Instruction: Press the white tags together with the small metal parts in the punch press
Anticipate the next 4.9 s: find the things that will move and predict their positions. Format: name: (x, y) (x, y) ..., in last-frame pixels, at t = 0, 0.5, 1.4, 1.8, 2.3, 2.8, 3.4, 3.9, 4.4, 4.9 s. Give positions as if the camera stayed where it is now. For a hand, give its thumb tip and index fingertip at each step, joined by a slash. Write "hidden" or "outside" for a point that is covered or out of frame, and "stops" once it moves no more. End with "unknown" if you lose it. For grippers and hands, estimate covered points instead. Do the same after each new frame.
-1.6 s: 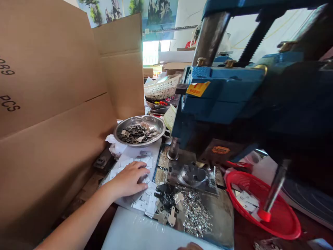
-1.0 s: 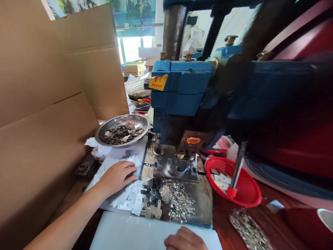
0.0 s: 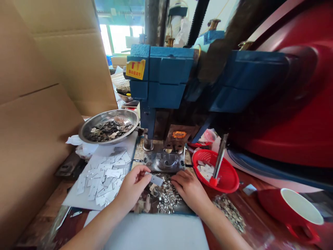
white rectangular tag: (155, 179) (160, 171) (164, 161) (166, 157) (166, 157) (162, 156) (164, 155) stops
left hand: (151, 175)/(150, 172) (154, 169)/(156, 166) (163, 155)/(168, 149) (158, 155)/(160, 151) (154, 180)/(157, 179) (157, 159)/(159, 155) (159, 153)/(161, 151) (160, 154)/(162, 152) (161, 154)/(166, 151) (149, 151)/(152, 147)
right hand: (173, 179)/(171, 181) (170, 155)/(169, 157) (170, 154)/(169, 152) (181, 157)/(178, 155) (178, 174)/(175, 170) (169, 153)/(168, 156) (167, 162)/(165, 156) (168, 163)/(166, 156) (167, 161)/(165, 155) (218, 178)/(202, 171)

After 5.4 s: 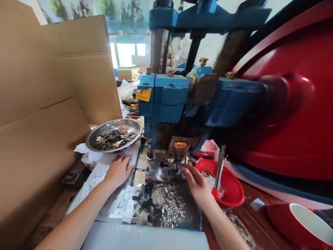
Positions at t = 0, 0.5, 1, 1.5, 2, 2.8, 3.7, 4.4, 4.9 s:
white rectangular tag: (169, 166) (207, 173) hidden hidden hidden hidden hidden hidden hidden
white rectangular tag: hidden hidden hidden (160, 182) (157, 177) (165, 189) (164, 189) (164, 192) (168, 170)
left hand: (132, 164)/(131, 156) (134, 174)/(138, 170) (135, 170)/(139, 168) (153, 175)/(156, 171) (152, 175)/(152, 169) (159, 184)/(159, 178) (158, 184)/(158, 179) (161, 187)/(162, 180) (165, 167)/(167, 167)
right hand: (186, 170)/(183, 167) (209, 176)/(208, 176) (173, 191)/(170, 193) (175, 184)/(172, 187) (170, 173)/(168, 164) (175, 171)/(171, 166) (173, 166)/(172, 167) (169, 185)/(163, 181) (172, 168)/(170, 169)

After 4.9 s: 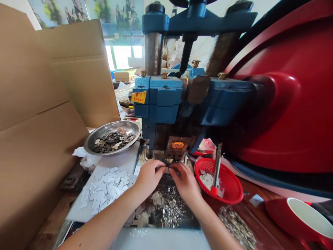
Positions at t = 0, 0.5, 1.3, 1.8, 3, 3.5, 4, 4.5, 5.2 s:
left hand: (163, 167)/(166, 167) (165, 162)/(169, 157) (154, 190)/(155, 194) (153, 190)/(160, 189) (162, 162)/(163, 162) (162, 163)/(166, 160) (163, 163)/(168, 160) stops
right hand: (171, 168)/(169, 169) (173, 163)/(171, 159) (183, 180)/(179, 178) (182, 179)/(178, 179) (170, 172)/(167, 165) stops

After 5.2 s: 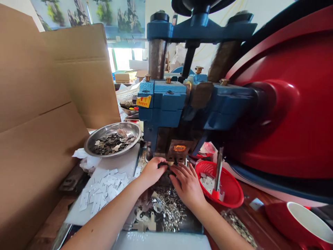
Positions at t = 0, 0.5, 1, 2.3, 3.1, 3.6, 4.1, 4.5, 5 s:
white rectangular tag: hidden hidden hidden (167, 169) (206, 173) hidden hidden hidden hidden
white rectangular tag: hidden hidden hidden hidden hidden (145, 181) (143, 183) (149, 193) (153, 195)
left hand: (165, 165)/(167, 162) (165, 166)/(169, 163) (166, 165)/(168, 161) (140, 175)/(143, 172) (138, 177)/(140, 168) (145, 172)/(148, 172) (145, 173)/(154, 172) (152, 183)/(160, 181) (155, 184)/(161, 185)
right hand: (171, 174)/(169, 167) (171, 173)/(168, 169) (172, 175)/(168, 169) (220, 192)/(201, 185) (210, 179)/(210, 176) (176, 192)/(173, 194) (179, 195)/(173, 196) (176, 195)/(173, 198) (177, 190)/(176, 195)

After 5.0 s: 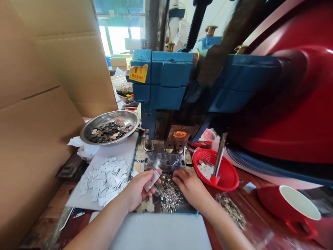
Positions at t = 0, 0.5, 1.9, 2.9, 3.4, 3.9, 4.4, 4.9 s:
white rectangular tag: (152, 181) (150, 179) (163, 177) (166, 156) stops
left hand: (154, 171)/(160, 171) (151, 169)/(158, 168) (159, 176)/(161, 169) (155, 155)/(158, 152) (154, 181)/(155, 182) (152, 177)/(153, 180) (153, 179)/(154, 181) (153, 180)/(154, 182)
right hand: (176, 176)/(174, 180) (169, 156)/(167, 157) (170, 184)/(168, 180) (177, 157)/(175, 154) (185, 170)/(181, 169) (184, 172)/(181, 169) (184, 172)/(180, 171) (176, 157)/(174, 158)

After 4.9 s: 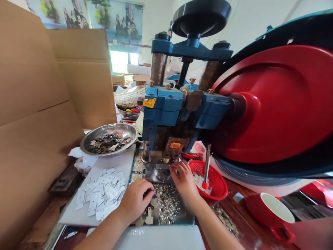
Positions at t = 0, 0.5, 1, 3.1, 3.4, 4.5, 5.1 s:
white rectangular tag: hidden hidden hidden (140, 188) (140, 189) (155, 185) (149, 185)
left hand: (152, 190)/(153, 192) (151, 189)/(152, 191) (157, 167)/(158, 166) (141, 172)/(144, 170) (137, 187)/(140, 185) (150, 184)/(154, 180) (150, 184)/(152, 174)
right hand: (172, 167)/(171, 169) (165, 172)/(163, 167) (175, 171)/(170, 168) (208, 190)/(197, 182) (207, 187)/(190, 176) (170, 187)/(169, 189) (167, 165)/(167, 168)

